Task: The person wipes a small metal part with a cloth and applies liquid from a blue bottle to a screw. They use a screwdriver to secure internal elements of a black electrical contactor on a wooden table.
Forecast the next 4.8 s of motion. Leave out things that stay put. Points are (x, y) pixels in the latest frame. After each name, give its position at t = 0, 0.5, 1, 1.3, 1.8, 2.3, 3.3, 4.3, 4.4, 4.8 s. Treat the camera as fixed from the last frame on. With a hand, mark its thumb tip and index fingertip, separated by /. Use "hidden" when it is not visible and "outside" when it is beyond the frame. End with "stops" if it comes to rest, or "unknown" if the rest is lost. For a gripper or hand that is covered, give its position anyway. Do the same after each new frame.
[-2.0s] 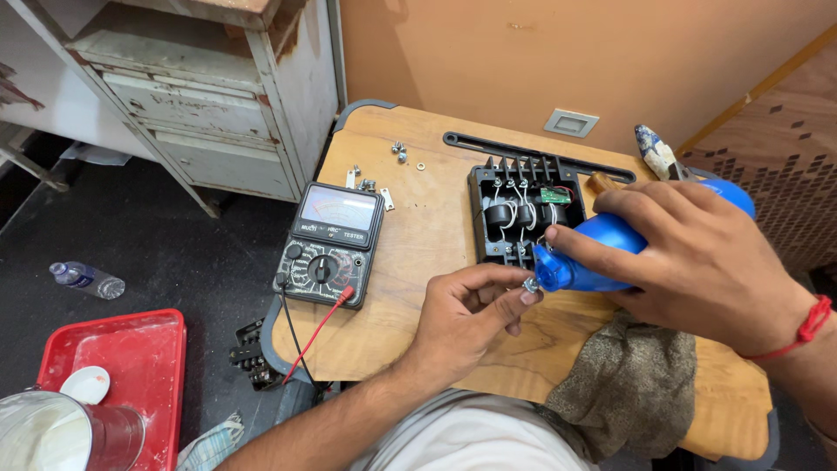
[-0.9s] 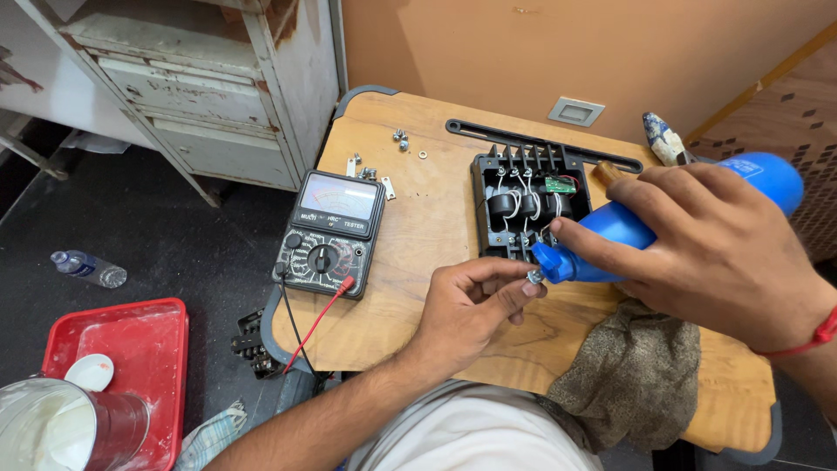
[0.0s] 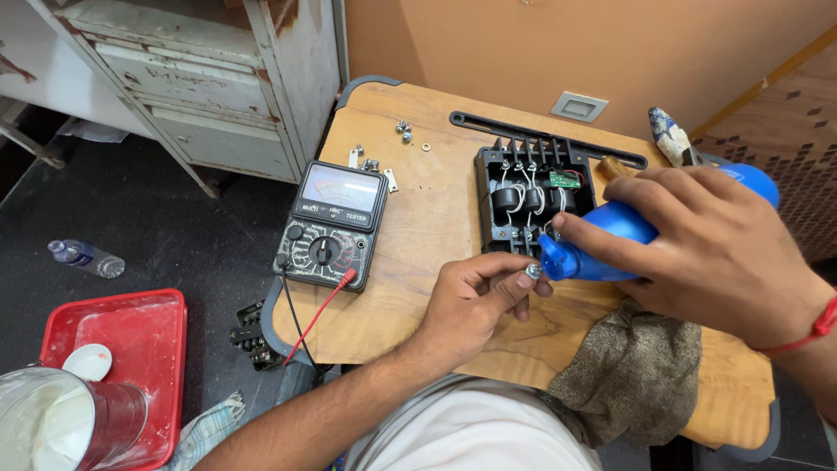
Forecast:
blue plastic oil bottle: (632, 229) (624, 233) (615, 19) outside (404, 8) (441, 42) stops
small metal screw with washer: (534, 271) (539, 281) (544, 278) (512, 245) (504, 235) (512, 244) (631, 279) (663, 300) stops
brown-grey cloth rag: (633, 374) (633, 374) (633, 374) (633, 374) (633, 374) (633, 374) (798, 389) (828, 419) (794, 403) (775, 398)
left hand: (530, 277)/(543, 271) (535, 288)/(549, 286) (538, 292)/(542, 277) (506, 253)/(524, 255) (500, 242)/(510, 232) (515, 258)/(511, 242) (624, 294)/(630, 287) (641, 314)/(655, 297) (644, 316)/(656, 297) (657, 307)/(648, 299)
right hand: (622, 273)/(546, 220) (603, 278)/(554, 229) (589, 28)/outside (413, 21)/outside (383, 37)/outside (561, 159)/(575, 131) (699, 291)/(708, 275) (689, 316)/(701, 313) (687, 307)/(693, 302) (668, 297)/(668, 283)

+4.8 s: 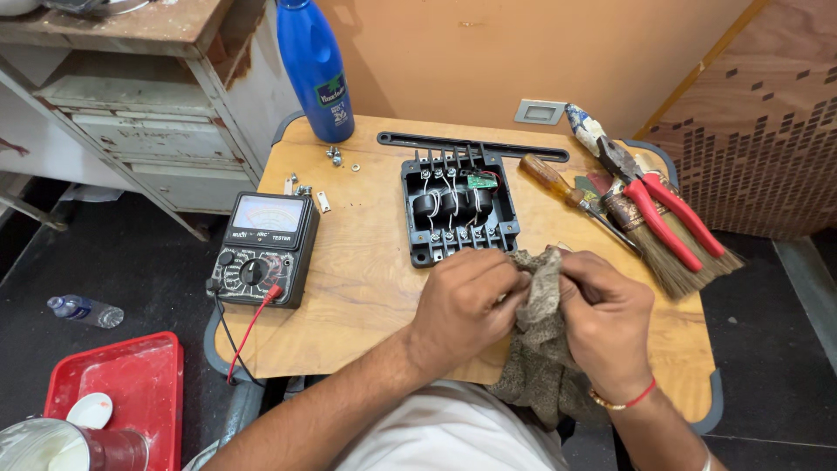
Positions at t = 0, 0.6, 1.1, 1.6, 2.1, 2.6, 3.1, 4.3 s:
small metal screw with washer: (535, 279) (532, 275) (512, 274) (493, 273) (474, 273) (477, 267) hidden (485, 250)
brown-grey cloth rag: (540, 343) (546, 344) (532, 354) (519, 359) (545, 346) (498, 362) (486, 356) (518, 347)
left hand: (527, 287)/(517, 280) (537, 303)/(518, 306) (511, 307)/(510, 293) (494, 309)/(494, 297) (469, 278)/(475, 278) (466, 263)/(474, 274) (485, 291)/(491, 296) (463, 283)/(455, 243)
right hand: (552, 278)/(549, 265) (551, 283)/(556, 265) (539, 296)/(546, 288) (525, 304)/(522, 289) (589, 264)/(589, 259) (518, 306)/(502, 296) (507, 298)/(496, 292) (497, 259)/(494, 245)

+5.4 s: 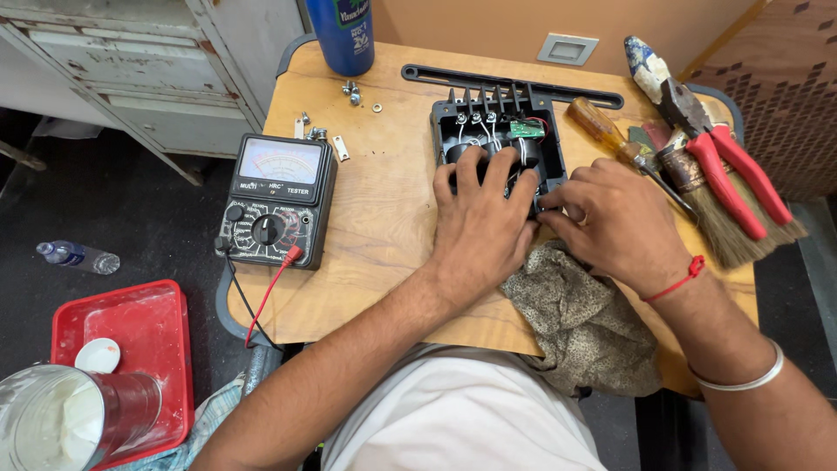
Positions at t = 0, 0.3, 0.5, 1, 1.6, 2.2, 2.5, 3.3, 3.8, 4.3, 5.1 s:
small metal screw with washer: (543, 204) (544, 202) (543, 202) (544, 200) hidden hidden hidden (551, 253) (551, 247) (539, 208) hidden
left hand: (530, 228)/(532, 176) (531, 227)/(534, 176) (532, 226)/(532, 176) (530, 225)/(532, 174) (531, 224)/(531, 173) (538, 223)/(531, 176) (537, 221)/(534, 185) (550, 263)/(549, 244) (544, 251)/(542, 243) (526, 239)/(514, 232) (515, 246)/(506, 240)
right hand: (549, 220)/(549, 205) (549, 223)/(547, 213) (547, 219)/(544, 210) (547, 217)/(548, 202) (544, 213)/(548, 205) (552, 214)/(547, 199) (555, 226)/(544, 203) (561, 256)/(563, 245) (561, 255)/(557, 233) (553, 220)/(547, 203) (540, 214)/(546, 214)

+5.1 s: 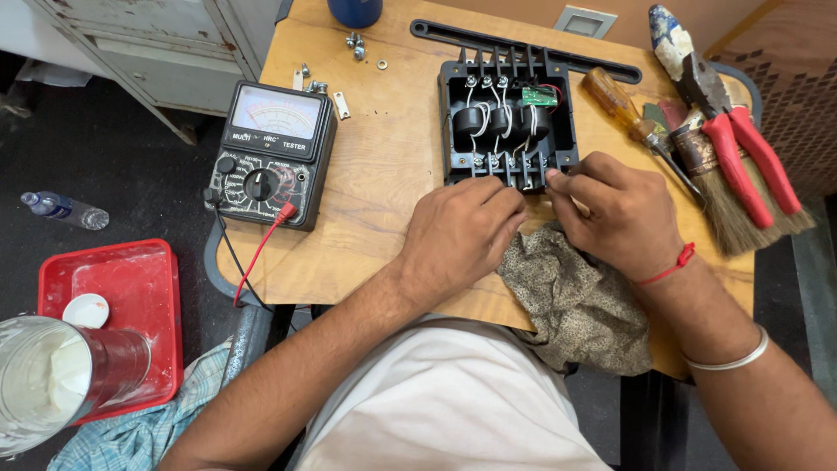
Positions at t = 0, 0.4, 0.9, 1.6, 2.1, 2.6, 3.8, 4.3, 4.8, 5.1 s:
amber-handled screwdriver: (638, 126) (638, 126) (638, 126) (638, 126) (619, 110) (722, 102) (723, 109) (709, 124) (690, 101) (684, 91)
left hand: (522, 219)/(512, 212) (523, 209)/(515, 199) (547, 196)/(549, 167) (552, 186)/(561, 160) (555, 186)/(567, 161) (550, 186)/(560, 164) (557, 189)/(565, 162) (557, 192)/(566, 163) (559, 192)/(558, 157) (558, 191)/(558, 158)
right hand: (548, 188)/(555, 187) (556, 189)/(562, 183) (564, 185)/(568, 178) (578, 185)/(573, 172) (620, 137)/(633, 93) (757, 89)/outside (672, 115)/outside (694, 93)/outside (677, 64)/outside (665, 55)/outside

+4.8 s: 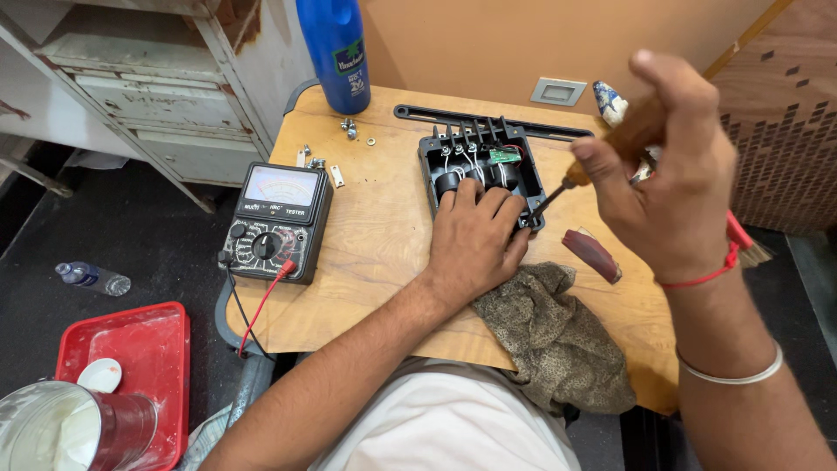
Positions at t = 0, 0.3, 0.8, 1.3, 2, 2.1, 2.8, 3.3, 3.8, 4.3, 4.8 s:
amber-handled screwdriver: (591, 161) (588, 154) (586, 152) (590, 151) (584, 147) (593, 157) (597, 161) (591, 155) (583, 150) (582, 147) (587, 156)
right hand: (580, 135)/(644, 57) (573, 129)/(619, 61) (561, 132)/(608, 53) (563, 125)/(611, 44) (578, 112)/(608, 45) (578, 110)/(609, 38) (572, 122)/(614, 50) (593, 113)/(611, 54) (583, 115)/(611, 59) (568, 121)/(605, 61) (584, 107)/(615, 59)

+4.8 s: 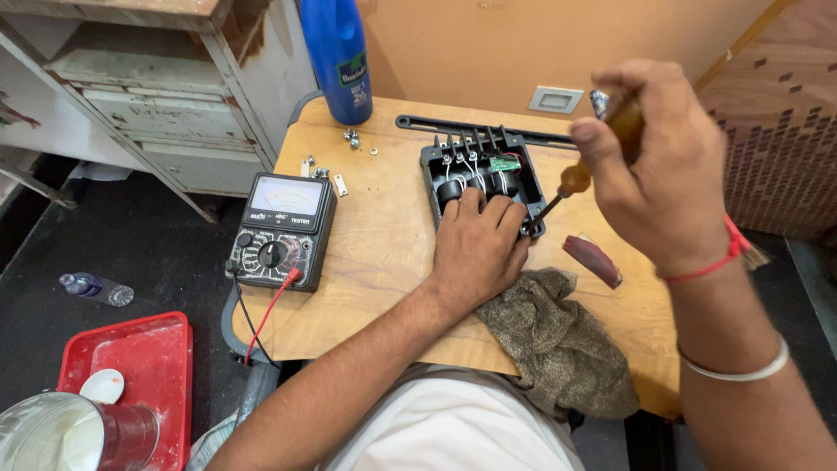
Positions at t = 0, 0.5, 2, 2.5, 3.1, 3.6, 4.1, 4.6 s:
right hand: (581, 120)/(610, 76) (578, 140)/(597, 85) (553, 144)/(584, 92) (569, 130)/(598, 88) (562, 146)/(581, 85) (566, 141)/(599, 96) (572, 141)/(592, 84) (569, 154)/(560, 120)

